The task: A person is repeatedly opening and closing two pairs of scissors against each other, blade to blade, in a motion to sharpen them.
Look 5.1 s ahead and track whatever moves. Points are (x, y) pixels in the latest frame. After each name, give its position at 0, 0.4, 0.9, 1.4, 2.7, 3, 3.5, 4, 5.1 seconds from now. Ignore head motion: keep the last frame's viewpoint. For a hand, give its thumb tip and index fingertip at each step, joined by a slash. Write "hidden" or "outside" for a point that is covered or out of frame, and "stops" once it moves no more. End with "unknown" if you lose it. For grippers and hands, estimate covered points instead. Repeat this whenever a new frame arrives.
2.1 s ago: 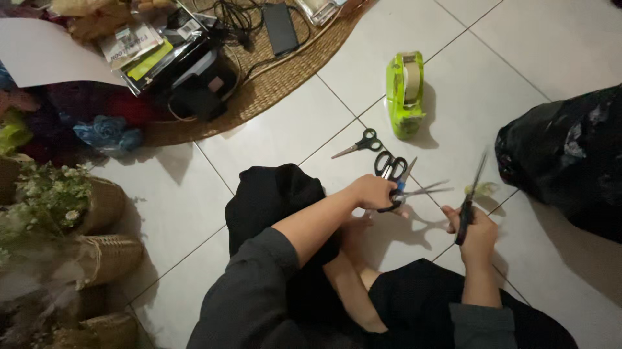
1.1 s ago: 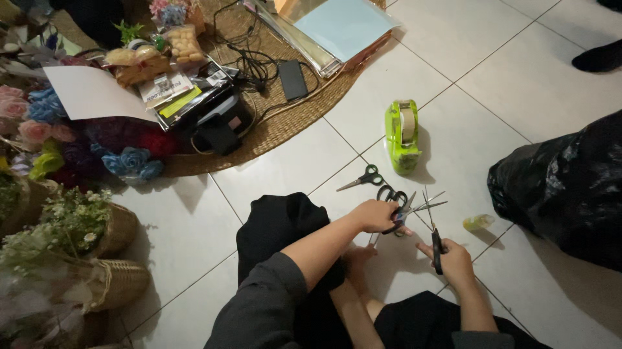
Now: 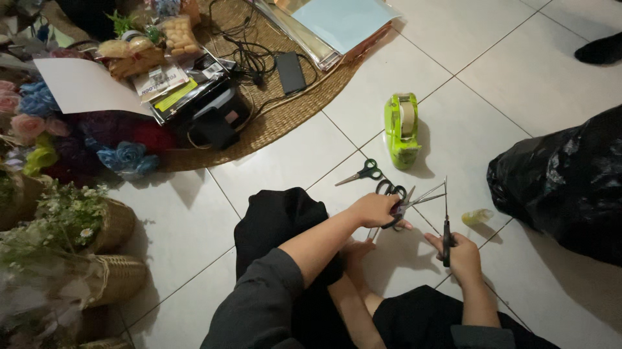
black-handled scissors: (408, 205) (410, 234) (405, 185) (405, 220) (405, 203) (409, 224) (406, 208) (408, 199) (406, 209)
large black scissors with green-lined handles: (446, 220) (440, 227) (441, 222) (437, 232) (434, 228) (429, 228) (431, 226) (436, 224) (431, 237)
left hand: (413, 229)/(392, 213) (411, 256)/(403, 233) (400, 190)/(401, 217) (404, 250)/(390, 228) (411, 221)/(390, 218) (406, 244)/(394, 236) (411, 227)/(396, 214) (415, 213)/(397, 221) (402, 223)/(384, 219)
right hand: (424, 234)/(437, 246) (425, 239)/(435, 245) (420, 233)/(433, 243) (416, 244)/(431, 258) (415, 249)/(438, 252) (415, 248)/(438, 253) (425, 247)/(437, 243) (417, 243)/(441, 250) (422, 257)/(434, 255)

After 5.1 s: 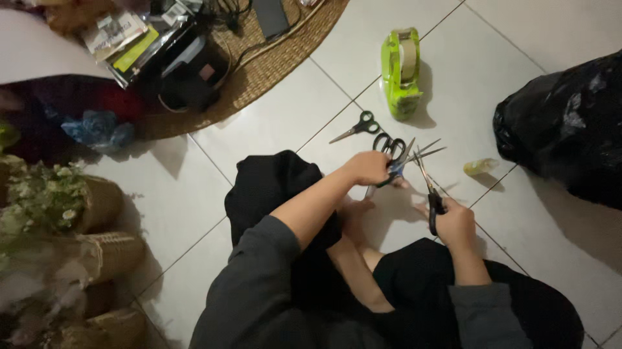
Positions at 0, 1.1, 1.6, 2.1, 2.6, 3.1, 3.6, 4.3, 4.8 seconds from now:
black-handled scissors: (406, 163) (402, 169) (411, 153) (409, 171) (397, 171) (395, 168) (397, 166) (408, 144) (394, 179)
large black scissors with green-lined handles: (431, 190) (439, 188) (484, 184) (442, 179) (430, 190) (426, 188) (425, 187) (439, 176) (446, 183)
left hand: (402, 179)/(382, 175) (394, 185)/(383, 186) (409, 171)/(403, 167) (408, 202)/(392, 181) (380, 186)/(376, 176) (383, 181)/(378, 160) (382, 180)/(375, 169) (393, 175)/(414, 182) (378, 190)/(386, 183)
right hand: (421, 211)/(433, 208) (423, 206)/(441, 211) (457, 191)/(467, 203) (419, 190)/(434, 206) (411, 202)/(432, 212) (408, 204)/(429, 214) (411, 201)/(432, 212) (420, 198)/(425, 196) (426, 193)/(438, 210)

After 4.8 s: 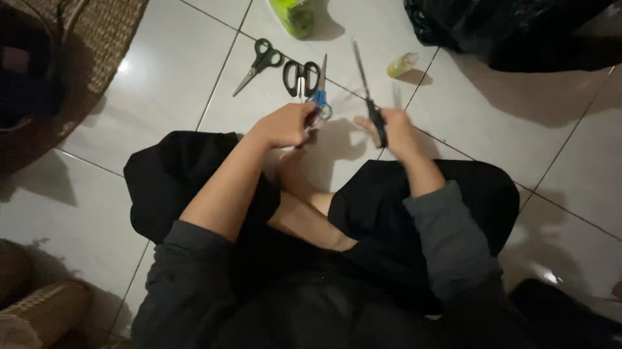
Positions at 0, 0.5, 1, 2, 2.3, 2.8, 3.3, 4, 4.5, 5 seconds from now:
black-handled scissors: (316, 116) (322, 102) (318, 99) (320, 108) (317, 105) (292, 56) (313, 70) (317, 73) (319, 74) (307, 77)
large black scissors with green-lined handles: (369, 101) (359, 114) (354, 123) (364, 112) (361, 120) (346, 113) (348, 110) (351, 118) (343, 119) (341, 120)
left hand: (304, 135)/(309, 124) (317, 127)/(305, 115) (315, 123)/(299, 109) (311, 129)/(306, 120) (304, 129)/(303, 116) (267, 80)/(261, 53) (291, 76)/(297, 68) (290, 76)/(303, 59) (297, 72)/(305, 62) (282, 74)/(286, 56)
right hand: (352, 120)/(370, 133) (350, 142)/(365, 142) (344, 147)/(365, 151) (355, 139)/(369, 143) (354, 146)/(368, 145) (338, 129)/(341, 148) (343, 120)/(345, 140) (345, 125)/(352, 144) (341, 130)/(349, 151) (341, 132)/(349, 150)

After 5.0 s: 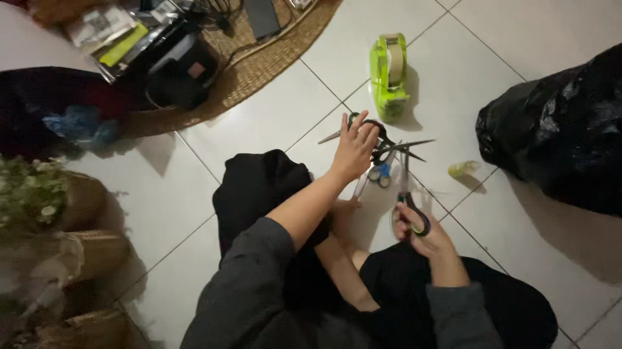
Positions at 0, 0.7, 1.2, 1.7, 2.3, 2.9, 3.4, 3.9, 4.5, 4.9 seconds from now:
black-handled scissors: (389, 148) (278, 264) (225, 309) (240, 294) (400, 176) (388, 179) (390, 173) (383, 168) (392, 179) (389, 176)
large black scissors with green-lined handles: (404, 190) (481, 303) (469, 333) outside (418, 189) (421, 196) (413, 203) (409, 202) (423, 198) (419, 206)
left hand: (371, 140)/(379, 129) (338, 217)/(301, 223) (375, 297)/(349, 276) (360, 275)/(343, 220) (409, 199)/(385, 193) (398, 197)/(372, 195) (385, 194)/(365, 194) (385, 191)/(359, 188) (384, 209)/(373, 180) (386, 208)/(371, 188)
right hand: (402, 200)/(402, 218) (453, 299)/(431, 290) unknown

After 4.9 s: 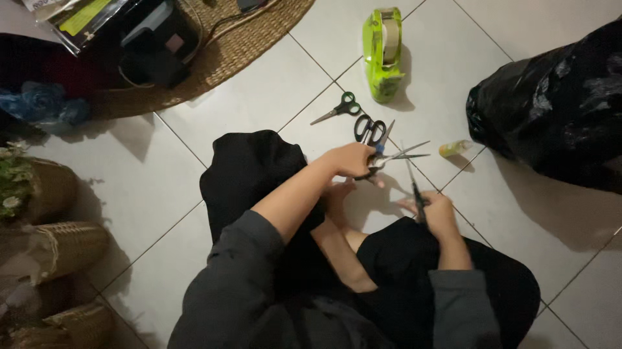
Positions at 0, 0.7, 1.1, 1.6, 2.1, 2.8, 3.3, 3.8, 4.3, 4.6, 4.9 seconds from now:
black-handled scissors: (387, 159) (382, 163) (389, 138) (390, 139) (392, 144) (396, 146) (397, 149) (393, 146) (395, 147) (389, 148) (389, 141)
large black scissors with green-lined handles: (415, 189) (407, 194) (445, 178) (412, 179) (397, 184) (405, 186) (403, 189) (397, 189) (391, 192) (388, 192) (394, 190)
left hand: (384, 191)/(368, 171) (378, 185)/(362, 174) (369, 157)/(366, 131) (367, 130)/(367, 126) (372, 136)/(381, 133) (383, 141)/(388, 138) (385, 141)/(392, 136) (379, 139)/(385, 132) (384, 142)/(388, 134) (375, 142)/(385, 131) (371, 141)/(383, 128)
right hand: (402, 201)/(413, 210) (393, 208)/(414, 218) (423, 182)/(429, 193) (400, 184)/(394, 200) (391, 186)/(384, 207) (400, 190)/(387, 211) (392, 190)/(382, 210) (386, 192)/(379, 210) (386, 193)/(380, 211) (378, 198)/(375, 216) (381, 194)/(377, 212)

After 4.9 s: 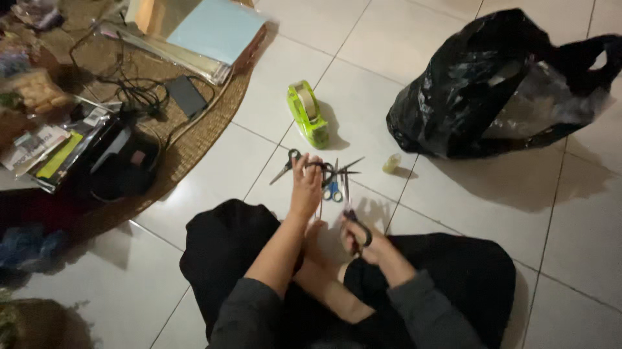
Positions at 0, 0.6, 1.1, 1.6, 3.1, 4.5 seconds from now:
black-handled scissors: (331, 172) (336, 177) (335, 174) (317, 165) (336, 165) (332, 162)
large black scissors with green-lined handles: (349, 209) (352, 214) (351, 210) (382, 194) (353, 191) (353, 190)
left hand: (318, 177)/(322, 163) (319, 178)/(325, 165) (317, 175)/(325, 167) (304, 185)/(298, 156) (316, 163)/(324, 152) (309, 163)/(317, 152)
right hand: (340, 216)/(343, 234) (349, 217)/(353, 238) (348, 215)/(350, 237) (368, 203)/(368, 218) (347, 203)/(349, 220) (347, 204)/(349, 220)

